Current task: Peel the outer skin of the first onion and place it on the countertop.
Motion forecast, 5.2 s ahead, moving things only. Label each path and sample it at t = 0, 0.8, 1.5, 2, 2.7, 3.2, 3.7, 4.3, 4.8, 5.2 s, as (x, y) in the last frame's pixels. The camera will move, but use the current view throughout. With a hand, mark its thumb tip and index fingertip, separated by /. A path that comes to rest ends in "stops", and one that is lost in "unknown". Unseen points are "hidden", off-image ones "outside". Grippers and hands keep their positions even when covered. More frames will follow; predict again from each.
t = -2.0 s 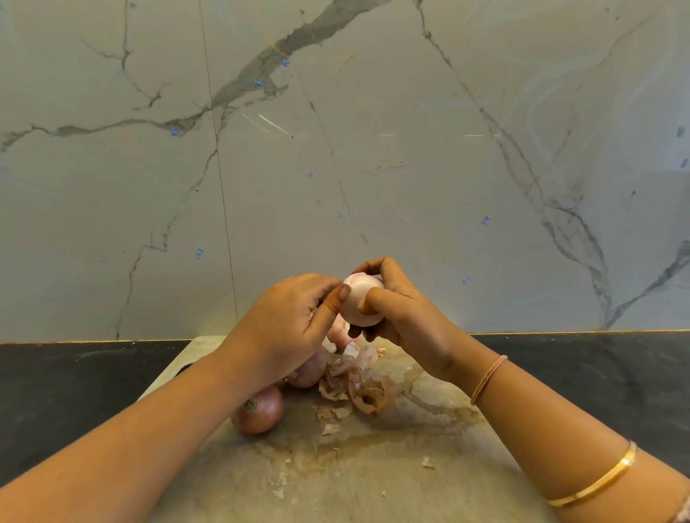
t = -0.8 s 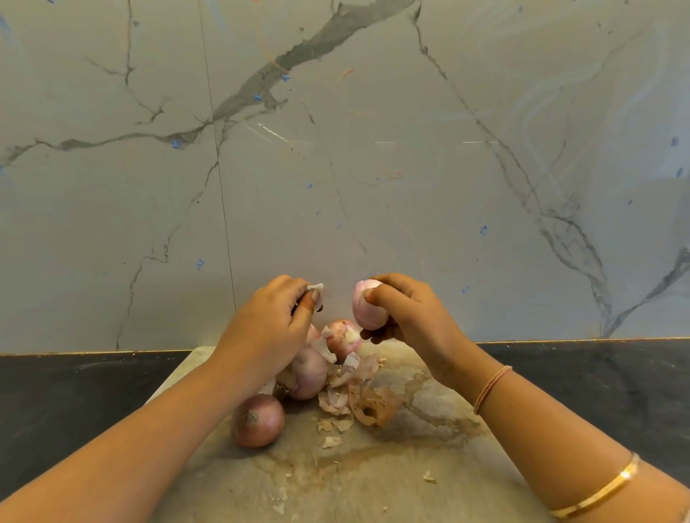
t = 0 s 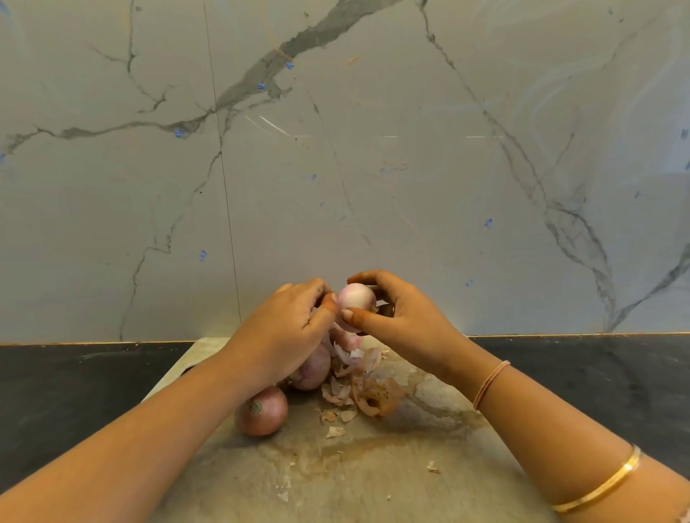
small pale pink onion: (357, 303) (366, 294) (361, 300) (375, 301) (369, 294) (365, 297) (366, 296) (356, 296) (365, 295) (357, 300)
left hand: (338, 293)/(339, 314) (343, 280)/(342, 284) (325, 291)/(340, 285) (324, 287)/(327, 287) (368, 314)/(366, 275) (353, 303)/(353, 286) (384, 317)/(372, 269) (366, 319)/(351, 284) (341, 297)/(356, 288) (338, 297)/(341, 292)
right hand: (338, 307)/(343, 278) (363, 269)/(349, 282) (361, 271)/(352, 285) (368, 282)/(349, 289) (381, 254)/(343, 298) (365, 265)/(343, 292) (369, 256)/(347, 285) (348, 292)/(344, 276) (341, 308)/(357, 277) (330, 317)/(345, 279)

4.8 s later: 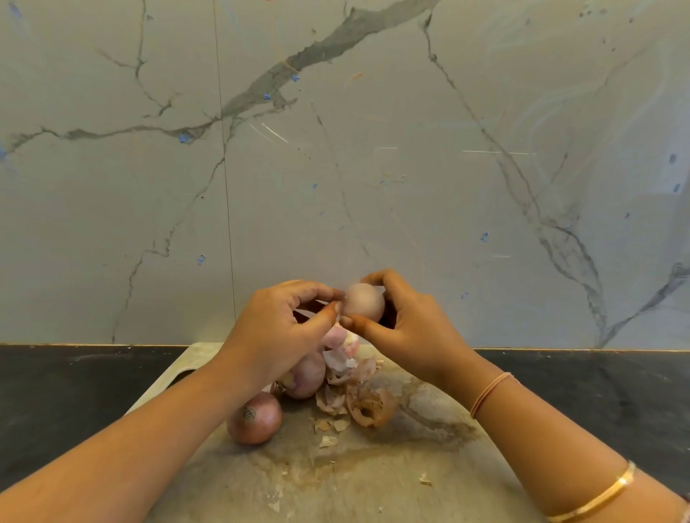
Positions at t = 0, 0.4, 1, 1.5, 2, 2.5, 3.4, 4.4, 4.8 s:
small pale pink onion: (362, 304) (354, 309) (351, 316) (351, 300) (358, 310) (360, 304) (357, 311) (353, 309) (358, 316)
left hand: (338, 305)/(353, 297) (335, 306)/(339, 301) (333, 302)/(339, 298) (329, 296)/(336, 294) (325, 293)/(335, 293) (337, 298)/(344, 291) (334, 301)/(344, 292) (331, 300)/(339, 295) (326, 292)/(334, 290)
right hand: (337, 317)/(354, 286) (327, 325)/(343, 288) (340, 314)/(340, 295) (335, 307)/(336, 270) (358, 310)/(339, 295) (333, 311)/(352, 280) (339, 312)/(339, 293) (331, 316)/(344, 289) (364, 310)/(340, 319)

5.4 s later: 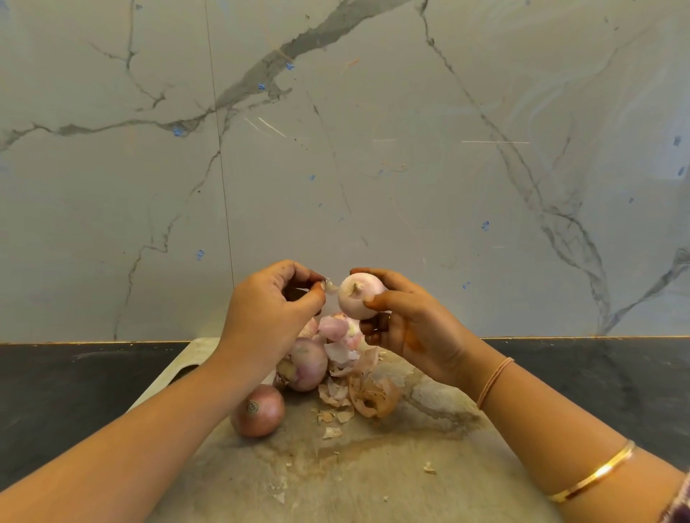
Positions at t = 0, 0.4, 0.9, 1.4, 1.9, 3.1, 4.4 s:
small pale pink onion: (361, 295) (357, 299) (355, 302) (355, 311) (367, 299) (367, 300) (360, 299)
left hand: (322, 283)/(327, 280) (335, 290)/(342, 283) (337, 295)/(345, 291) (324, 288)/(329, 284) (349, 293)/(353, 283) (326, 289)/(341, 276) (340, 293)/(347, 281)
right hand: (358, 300)/(343, 276) (352, 298)/(350, 281) (342, 302)/(349, 281) (361, 299)/(334, 301) (367, 271)/(343, 293) (367, 267)/(348, 294) (343, 299)/(340, 285)

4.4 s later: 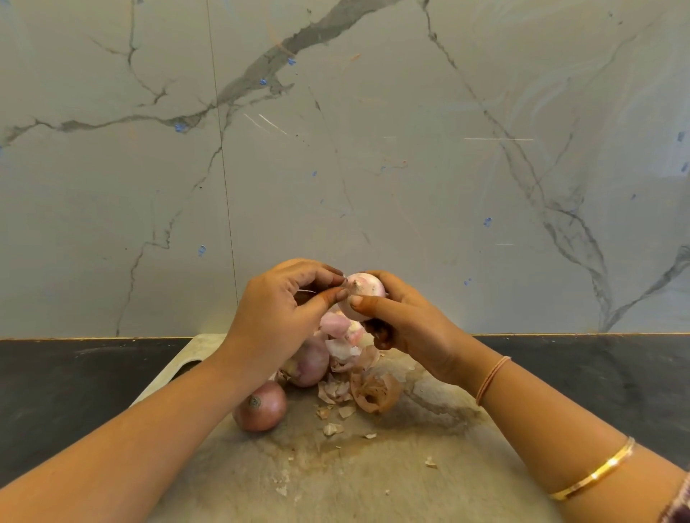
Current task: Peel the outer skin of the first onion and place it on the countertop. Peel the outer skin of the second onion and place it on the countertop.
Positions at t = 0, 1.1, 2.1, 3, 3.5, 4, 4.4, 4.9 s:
small pale pink onion: (362, 295) (379, 294) (377, 317) (405, 301) (493, 324) (509, 336) (503, 334) (503, 334)
left hand: (342, 289)/(349, 277) (317, 286)/(317, 289) (361, 305)/(362, 298) (329, 309)/(343, 297) (327, 307)/(341, 299) (333, 308)/(344, 300) (328, 312)/(341, 306) (308, 281)/(306, 277)
right hand: (345, 295)/(342, 281) (366, 291)/(369, 278) (362, 303)/(353, 306) (392, 297)/(400, 285) (489, 321)/(499, 320) (497, 303)/(516, 321) (474, 276)/(476, 288) (301, 338)/(291, 312)

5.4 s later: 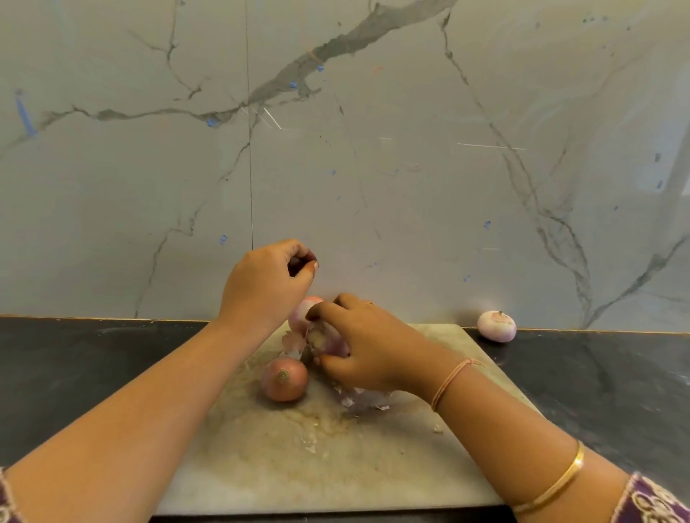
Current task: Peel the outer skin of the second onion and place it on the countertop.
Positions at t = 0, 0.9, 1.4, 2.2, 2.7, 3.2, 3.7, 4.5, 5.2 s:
larger purple-red onion: (329, 341) (357, 294) (391, 276) (364, 286) (400, 267) (376, 270) (375, 273) (368, 280) (365, 276)
left hand: (313, 258)/(314, 260) (337, 270)/(347, 259) (333, 279)/(341, 279) (343, 275)/(346, 263) (330, 286)/(342, 279) (347, 272)/(358, 262) (352, 264)/(359, 258) (345, 262)/(355, 258) (347, 259)/(342, 235)
right hand: (309, 350)/(299, 308) (356, 282)/(342, 268) (396, 261)/(380, 257) (346, 291)/(350, 251) (409, 259)/(392, 247) (383, 254)/(354, 262) (367, 267)/(358, 258) (359, 283)/(350, 263) (362, 267)/(346, 270)

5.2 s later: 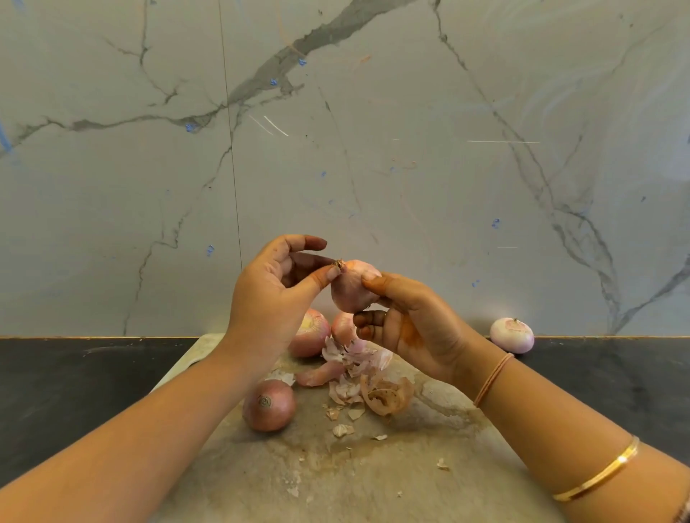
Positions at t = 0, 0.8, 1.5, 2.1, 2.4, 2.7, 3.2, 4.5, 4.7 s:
larger purple-red onion: (356, 287) (370, 283) (368, 286) (367, 287) (367, 286) (368, 287) (369, 288) (371, 288) (367, 293)
left hand: (337, 269)/(329, 242) (304, 268)/(317, 260) (377, 310)/(362, 263) (368, 310)/(365, 272) (367, 309)/(363, 290) (368, 311)/(362, 276) (370, 306)/(356, 287) (339, 279)/(343, 267) (355, 283)/(354, 268)
right hand: (353, 277)/(339, 280) (378, 260)/(342, 291) (376, 263)/(339, 282) (375, 263)/(340, 280) (375, 264)/(339, 279) (375, 265)/(342, 283) (369, 263)/(332, 289) stops

